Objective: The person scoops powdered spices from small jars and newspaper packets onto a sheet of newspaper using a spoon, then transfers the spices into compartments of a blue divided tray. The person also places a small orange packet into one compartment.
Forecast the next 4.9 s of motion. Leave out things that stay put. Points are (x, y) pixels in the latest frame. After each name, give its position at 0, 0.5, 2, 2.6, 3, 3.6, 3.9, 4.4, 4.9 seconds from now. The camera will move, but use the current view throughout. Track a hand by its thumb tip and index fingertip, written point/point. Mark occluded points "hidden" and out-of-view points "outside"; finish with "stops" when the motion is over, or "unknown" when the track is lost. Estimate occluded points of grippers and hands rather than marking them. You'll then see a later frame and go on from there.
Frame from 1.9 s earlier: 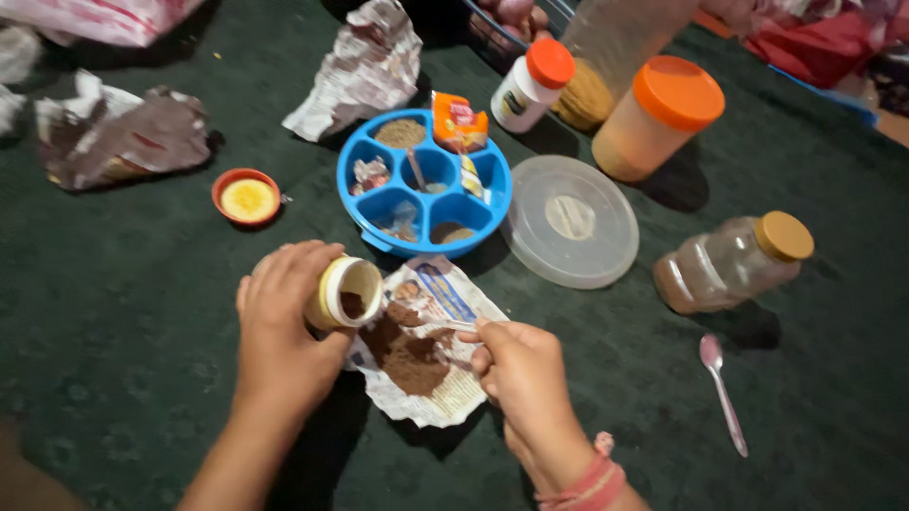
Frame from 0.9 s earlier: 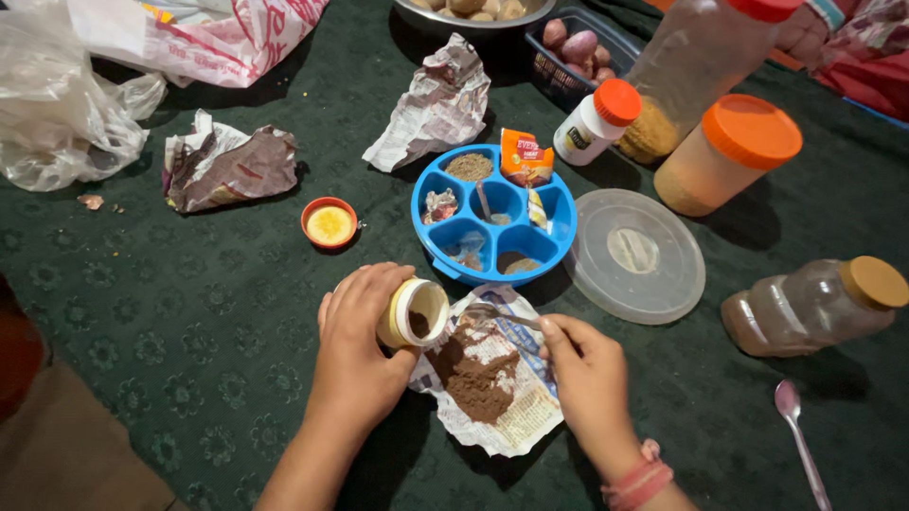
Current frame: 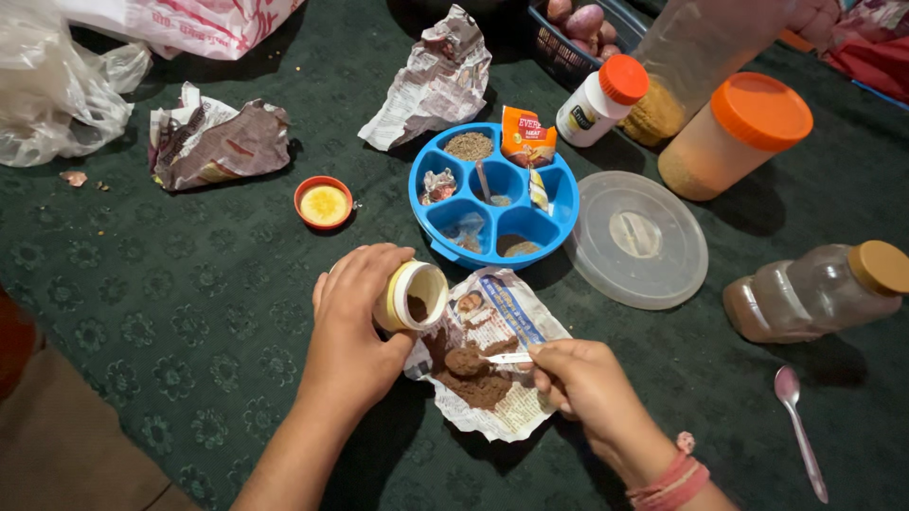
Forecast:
small open cream jar: (408, 298) (402, 296) (407, 294) (399, 297) (399, 296) (396, 293) (376, 278) (340, 277) (340, 277)
small metal spoon: (500, 359) (480, 307) (508, 383) (477, 302) (430, 315) (474, 291) (522, 337) (533, 346) (525, 347)
newspaper piece with blue stripe: (490, 355) (490, 355) (490, 355) (490, 355) (490, 355) (490, 355) (490, 355) (490, 355) (508, 344)
left hand: (410, 329)/(407, 255) (397, 331)/(406, 259) (410, 325)/(405, 256) (403, 331)/(400, 257) (402, 328)/(397, 254) (404, 327)/(396, 252) (399, 312)/(364, 241) (363, 365)/(342, 391) (501, 363)/(487, 380)
right hand: (539, 353)/(527, 370) (525, 301)/(515, 321) (536, 382)/(522, 399) (521, 309)/(509, 331) (457, 332)/(452, 314) (518, 309)/(513, 301) (564, 337)/(554, 338) (568, 348)/(567, 350) (559, 353)/(563, 359)

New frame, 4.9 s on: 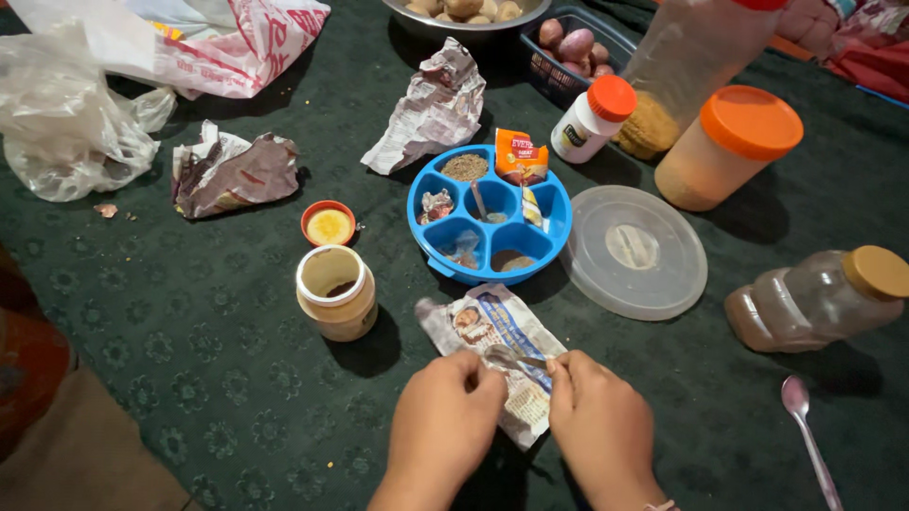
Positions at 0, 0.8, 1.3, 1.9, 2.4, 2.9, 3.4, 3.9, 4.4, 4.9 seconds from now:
small open cream jar: (337, 294) (337, 294) (337, 294) (337, 294) (384, 300) (413, 331) stops
small metal spoon: (520, 359) (538, 382) (557, 387) (540, 384) (515, 386) (488, 353) (546, 356) (533, 389) (529, 390) (504, 380)
newspaper piece with blue stripe: (497, 355) (491, 374) (487, 402) (471, 374) stops
left hand: (492, 374)/(480, 392) (429, 370)/(431, 353) (418, 383)/(413, 367) (356, 329)/(279, 292) (396, 328)/(376, 260) (416, 365)/(420, 294) stops
right hand: (553, 365)/(559, 372) (571, 378)/(572, 391) (568, 383)/(573, 395) (575, 387)/(567, 398) (556, 391)/(539, 406) (533, 349)/(518, 366) (588, 360)/(584, 364) (567, 378)/(561, 387) (564, 379)/(556, 392) (545, 377)/(536, 394)

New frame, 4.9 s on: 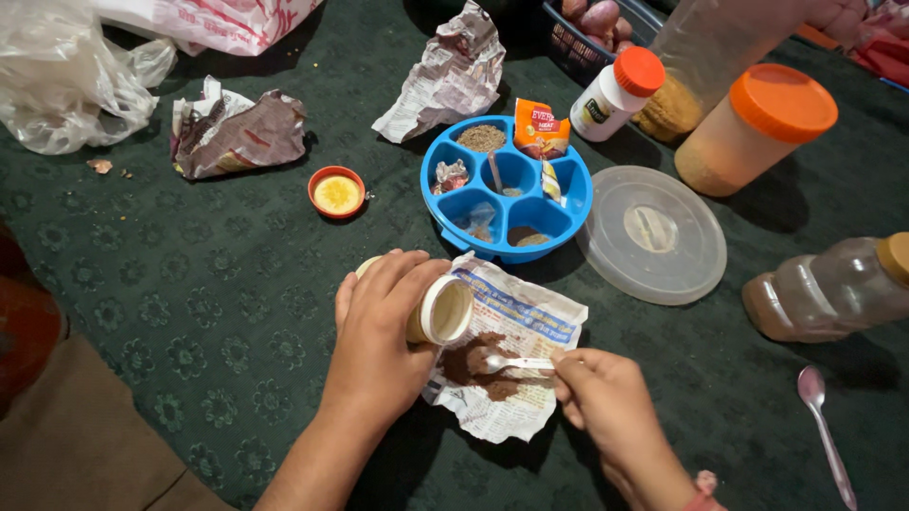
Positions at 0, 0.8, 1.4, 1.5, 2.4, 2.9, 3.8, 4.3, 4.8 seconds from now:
small open cream jar: (433, 309) (427, 308) (429, 306) (429, 306) (429, 302) (363, 280) stops
small metal spoon: (517, 363) (543, 304) (504, 366) (501, 372) (469, 309) (535, 353) (518, 382) (542, 375) (521, 387)
newspaper piece with blue stripe: (503, 348) (503, 348) (503, 348) (503, 348) (503, 348) (503, 348) (528, 356) (493, 354) (500, 347)
left hand: (434, 337)/(443, 268) (428, 337)/(436, 266) (436, 335)/(437, 264) (435, 334)/(436, 263) (428, 333)/(432, 262) (397, 321)/(330, 242) (467, 354)/(444, 350) (430, 351)/(393, 338) (470, 360)/(446, 358)
right hand: (559, 361)/(550, 377) (593, 313)/(581, 311) (530, 368)/(524, 369) (526, 375)/(522, 375) (504, 320)/(502, 310) (575, 361)/(567, 359) (540, 409)/(533, 385) (560, 396)/(563, 379) (542, 409)/(544, 388)

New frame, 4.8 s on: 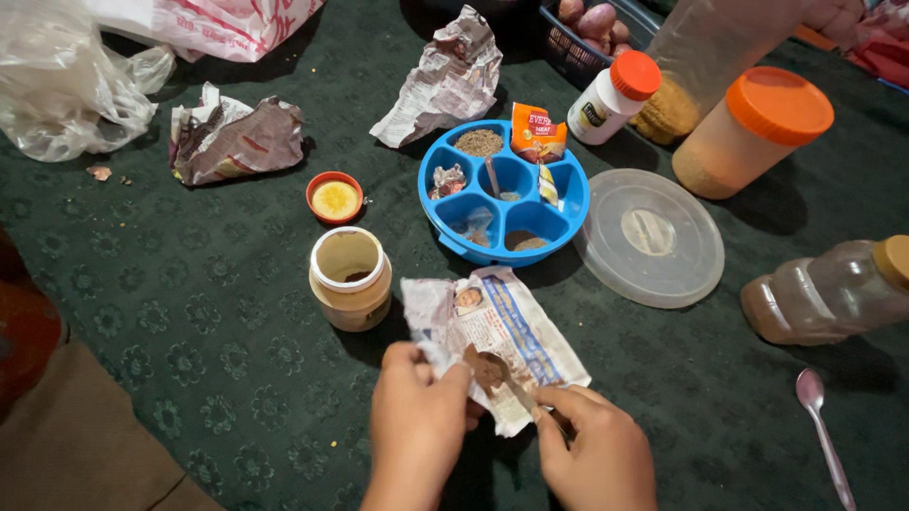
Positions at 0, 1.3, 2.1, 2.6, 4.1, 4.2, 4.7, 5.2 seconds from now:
small open cream jar: (351, 280) (382, 282) (360, 273) (347, 274) stops
small metal spoon: (514, 386) (486, 294) (524, 318) (520, 390) (454, 272) (417, 244) (506, 251) (574, 332)
newspaper piece with blue stripe: (491, 345) (471, 353) (471, 353) (503, 355) (457, 356) (457, 356) (457, 356) (492, 348)
left hand: (463, 359)/(440, 357) (396, 310)/(369, 234) (393, 303)/(324, 218) (463, 308)/(470, 289) (364, 307)/(276, 221) (376, 306)/(301, 225) (348, 320)/(271, 287) (449, 369)/(449, 352)
right hand: (534, 408)/(537, 387) (527, 319)/(511, 318) (539, 330)/(541, 319) (550, 387)/(550, 391) (502, 285)/(486, 289) (459, 261)/(448, 257) (543, 267)/(544, 262) (554, 352)/(543, 358)

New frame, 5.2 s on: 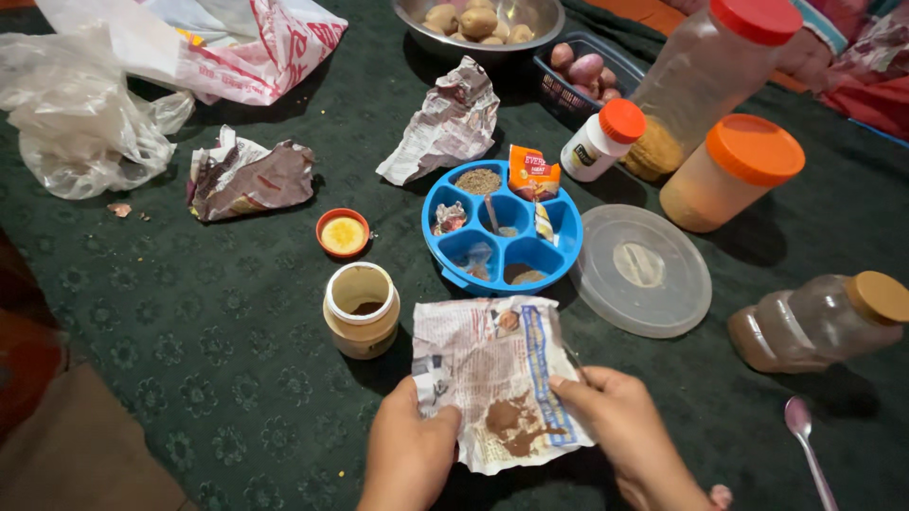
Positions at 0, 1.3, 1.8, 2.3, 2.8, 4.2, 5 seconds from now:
small metal spoon: (574, 363) (534, 405) (529, 418) (525, 414) (521, 421) (390, 295) (524, 404)
newspaper piece with blue stripe: (497, 380) (498, 400) (504, 399) (496, 388) (515, 377) (474, 429) (502, 403)
left hand: (456, 401)/(455, 384) (431, 380)/(424, 413) (504, 449)/(492, 494) (483, 462)/(492, 486) (473, 414)/(492, 434) (327, 367)/(351, 367) (452, 429)/(440, 462)
right hand: (556, 383)/(545, 390) (559, 415)/(559, 412) (556, 430)/(551, 427) (551, 431)/(549, 426) (547, 437)/(542, 431) (425, 321)/(429, 318) (550, 433)/(544, 414)

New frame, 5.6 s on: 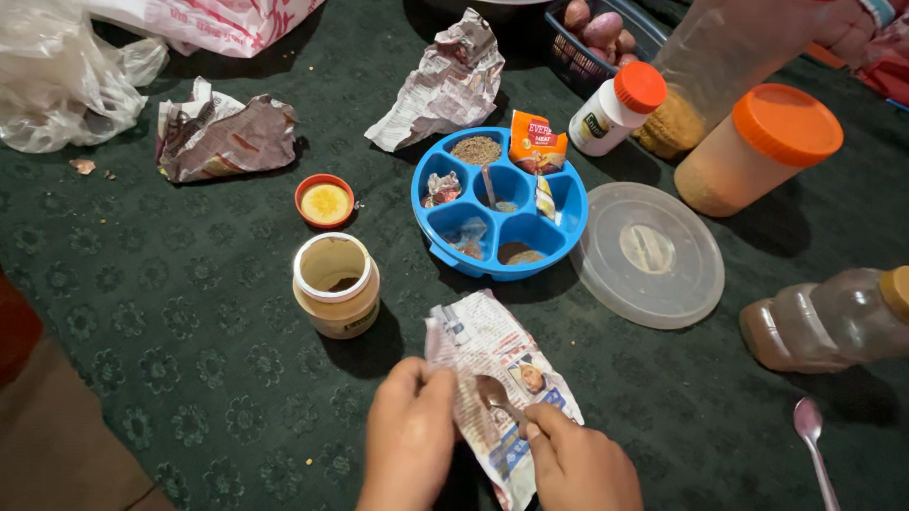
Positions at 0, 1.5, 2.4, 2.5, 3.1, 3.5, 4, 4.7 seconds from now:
small metal spoon: (507, 406) (403, 255) (511, 395) (527, 375) (507, 378) (504, 397) (499, 447) (441, 305)
newspaper piece with blue stripe: (497, 390) (445, 404) (479, 386) (481, 389) (478, 388) (478, 387) (506, 400) (471, 356)
left hand: (445, 369)/(448, 393) (354, 367)/(379, 399) (422, 365)/(417, 367) (421, 367)/(415, 364) (418, 364)/(416, 363) (417, 359)/(414, 357) (457, 345)/(452, 335) (306, 347)/(300, 370)
right hand: (529, 429)/(526, 409) (442, 291)/(440, 273) (545, 429)/(536, 400) (558, 417)/(550, 390) (544, 418)/(532, 394) (537, 423)/(526, 396) (513, 456)/(507, 447) (468, 332)/(460, 341)

